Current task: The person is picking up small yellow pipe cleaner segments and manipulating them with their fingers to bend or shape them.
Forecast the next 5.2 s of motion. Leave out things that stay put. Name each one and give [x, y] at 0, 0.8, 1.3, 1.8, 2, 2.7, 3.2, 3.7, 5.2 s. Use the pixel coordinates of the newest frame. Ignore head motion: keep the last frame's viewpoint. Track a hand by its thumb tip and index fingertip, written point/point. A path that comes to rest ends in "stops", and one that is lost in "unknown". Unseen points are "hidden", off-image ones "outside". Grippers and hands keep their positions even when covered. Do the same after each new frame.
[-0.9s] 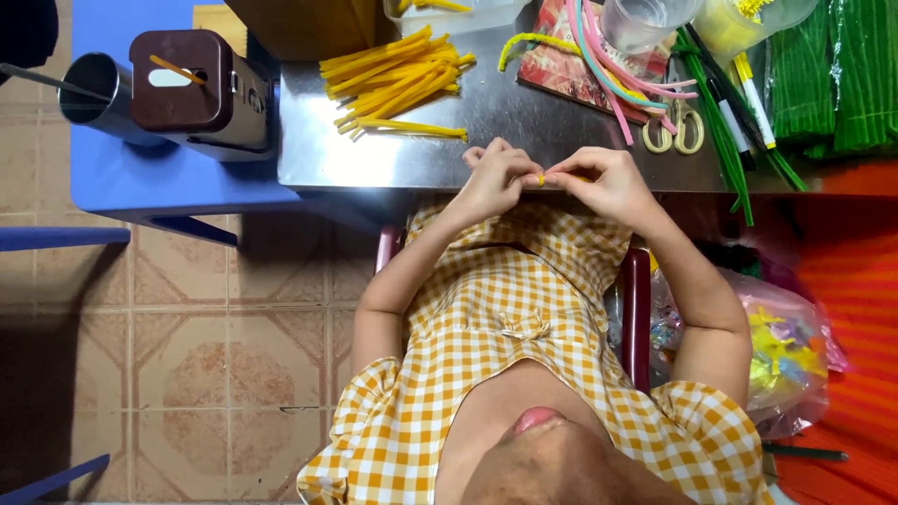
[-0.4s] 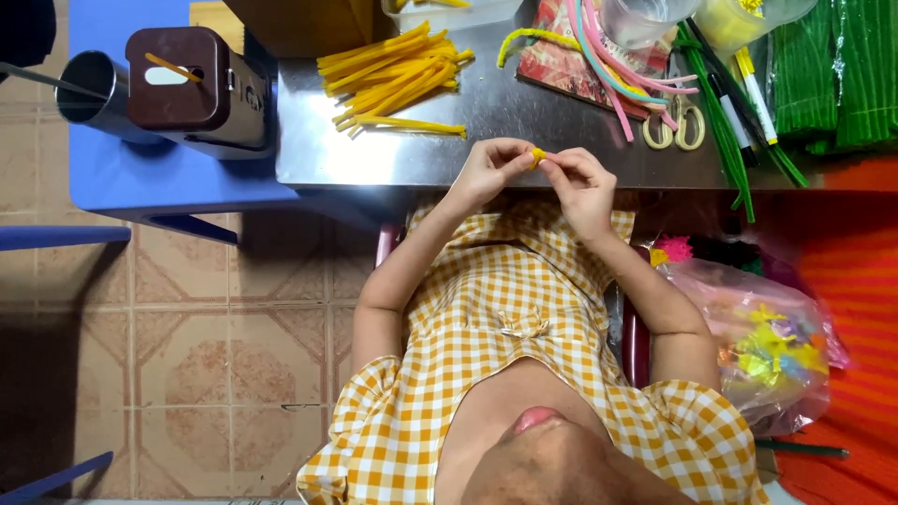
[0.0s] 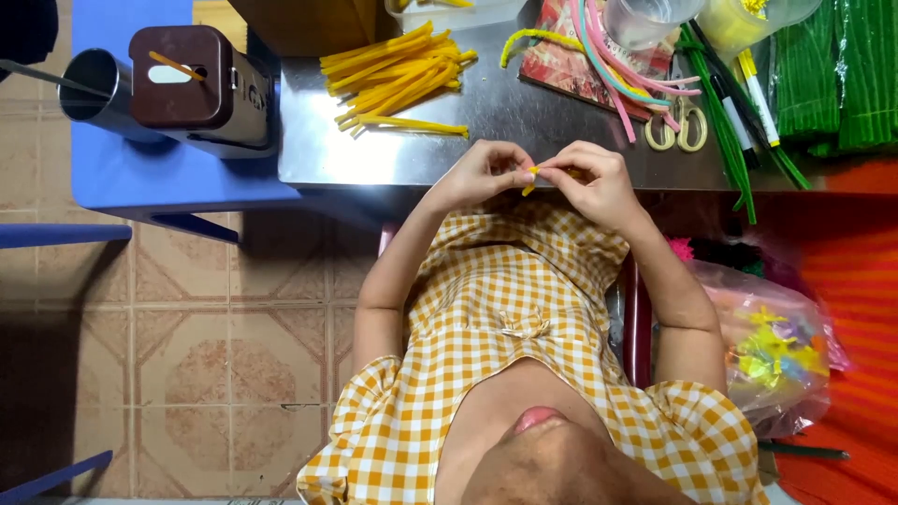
small yellow pipe cleaner segment: [530, 177] [521, 146] [515, 169] [522, 185] [533, 169] [528, 198] [520, 199] [517, 204] [509, 201]
left hand: [540, 182]/[537, 175] [526, 149]/[520, 143] [510, 172]/[502, 175] [523, 176]/[524, 193] [516, 164]/[527, 165] [524, 189]/[521, 209] [517, 194]/[515, 189] [504, 206]/[512, 207] [506, 199]/[502, 200]
right hand: [541, 170]/[541, 167] [527, 157]/[525, 148] [526, 173]/[518, 166] [521, 180]/[523, 175] [527, 169]/[537, 170] [527, 193]/[525, 189] [521, 191]/[523, 197] [518, 208]/[519, 204] [515, 208]/[515, 202]

